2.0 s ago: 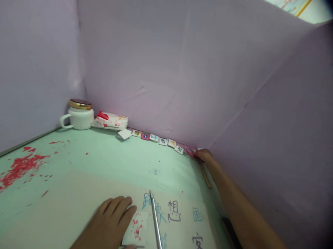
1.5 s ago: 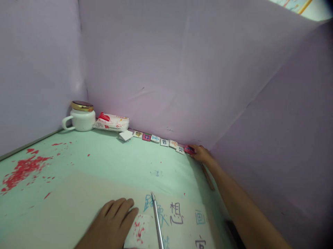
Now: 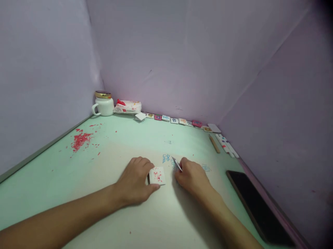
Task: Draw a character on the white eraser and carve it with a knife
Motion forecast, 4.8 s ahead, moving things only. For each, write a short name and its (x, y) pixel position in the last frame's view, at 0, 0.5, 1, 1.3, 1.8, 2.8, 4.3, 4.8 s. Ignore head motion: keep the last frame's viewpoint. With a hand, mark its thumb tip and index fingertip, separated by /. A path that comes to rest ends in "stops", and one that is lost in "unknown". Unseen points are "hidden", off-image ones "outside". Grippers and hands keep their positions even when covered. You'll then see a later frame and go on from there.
white square eraser with red specks: (157, 176) (165, 167) (203, 159) (203, 160) (260, 156) (260, 187) (237, 179) hidden
silver craft knife: (178, 165) (182, 175) (211, 177) (211, 177) (260, 178) (251, 209) (241, 203) hidden
left hand: (155, 186)/(154, 175) (163, 176)/(157, 155) outside (103, 153)/(105, 142) outside/(223, 225) (194, 206)/(192, 182) (130, 138)/(125, 132) (143, 144)/(144, 137)
right hand: (182, 173)/(179, 172) (170, 166)/(173, 177) (206, 161)/(206, 167) (204, 162)/(204, 166) (260, 162)/(261, 169) (263, 192)/(253, 203) (239, 183)/(233, 191) unknown

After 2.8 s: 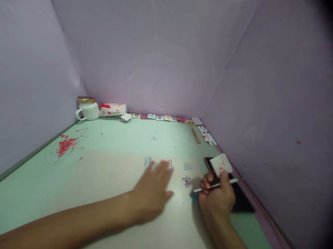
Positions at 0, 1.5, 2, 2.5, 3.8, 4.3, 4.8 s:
white square eraser with red specks: (221, 165) (204, 162) hidden hidden (139, 174) stops
silver craft knife: (216, 185) (208, 181) hidden hidden (168, 179) (161, 169) (160, 169)
left hand: (172, 191)/(172, 171) (116, 138)/(111, 133) (128, 142)/(130, 136) (87, 149)/(94, 138) (119, 160)/(124, 148) (135, 182)/(138, 168) (134, 182)/(137, 168)
right hand: (223, 169)/(216, 180) (203, 165)/(203, 173) unknown

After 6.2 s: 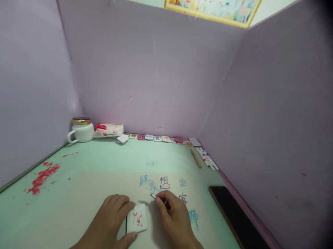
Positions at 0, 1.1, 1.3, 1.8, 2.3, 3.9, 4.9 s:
silver craft knife: (159, 200) (158, 196) (160, 197) (159, 200) (154, 206) hidden (156, 212)
left hand: (136, 227)/(138, 210) (138, 225)/(138, 203) (137, 224)/(136, 203) (138, 225)/(140, 207) (134, 225)/(138, 204) (135, 226)/(140, 208) (136, 225)/(142, 207)
right hand: (159, 198)/(156, 202) (161, 199)/(156, 198) (162, 200)/(158, 197) (160, 199)/(158, 203) (159, 208)/(155, 211) unknown

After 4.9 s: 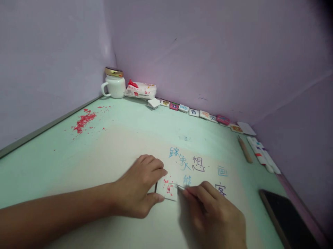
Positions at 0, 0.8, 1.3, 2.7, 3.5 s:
white square eraser with red specks: (168, 187) (169, 189) (169, 187) (168, 190) (169, 202)
silver craft knife: (185, 190) (194, 183) (188, 189) (200, 181) (215, 180)
left hand: (162, 195)/(169, 180) (158, 195)/(170, 177) (167, 204)/(169, 178) (162, 197)/(169, 179) (164, 217)/(169, 196)
right hand: (190, 188)/(188, 191) (194, 183)/(192, 186) (190, 190)/(187, 192) (200, 182)/(198, 183) (216, 181)/(218, 182)

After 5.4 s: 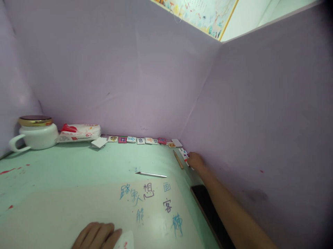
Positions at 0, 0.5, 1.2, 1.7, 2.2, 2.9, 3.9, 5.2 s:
white marker with magenta-purple band: hidden hidden (132, 216) (110, 247) (107, 241) (112, 242) (121, 243) (125, 197)
white marker with violet band: hidden hidden hidden hidden hidden (133, 233) (128, 245) (143, 214)
small white marker cap: hidden hidden hidden hidden hidden (123, 202) (114, 216) (131, 192)
right hand: (185, 157)/(187, 155) (186, 159)/(189, 157) (128, 219)/(130, 214) (168, 164)/(169, 165) (183, 158)/(185, 157) (128, 234)/(130, 236) (122, 246)/outside (142, 204)/(141, 206)

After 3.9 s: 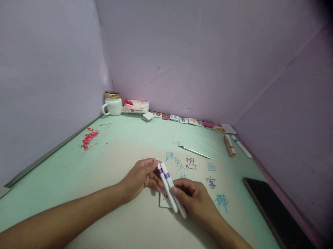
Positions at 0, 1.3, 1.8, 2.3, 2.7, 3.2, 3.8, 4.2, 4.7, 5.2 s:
white square eraser with red specks: (165, 199) (165, 199) (165, 199) (165, 199) (165, 199) (165, 199) (168, 196) (172, 182) stops
white marker with magenta-purple band: (167, 187) (169, 159) (177, 145) stops
white marker with violet band: (174, 190) (188, 175) (178, 197) (232, 205) (205, 188) (217, 195) (234, 200) (207, 163) (207, 168) (204, 167)
small white marker cap: (163, 167) (176, 156) (164, 192) (140, 166) (143, 156) (152, 169) hidden hidden hidden hidden
left hand: (163, 160)/(163, 171) (153, 157)/(154, 156) (162, 190)/(162, 192) (143, 173)/(138, 177) (145, 157)/(143, 167) (152, 171)/(158, 166) (163, 209)/(163, 185) (167, 189)/(168, 177) (168, 192)/(169, 175) (168, 192)/(169, 176)
right hand: (170, 188)/(167, 190) (188, 167)/(185, 170) (177, 196)/(170, 206) (228, 207)/(216, 217) (205, 181)/(191, 189) (215, 186)/(206, 178) (214, 189)/(213, 184) (198, 157)/(191, 157) (195, 161)/(192, 160) (196, 161)/(191, 165)

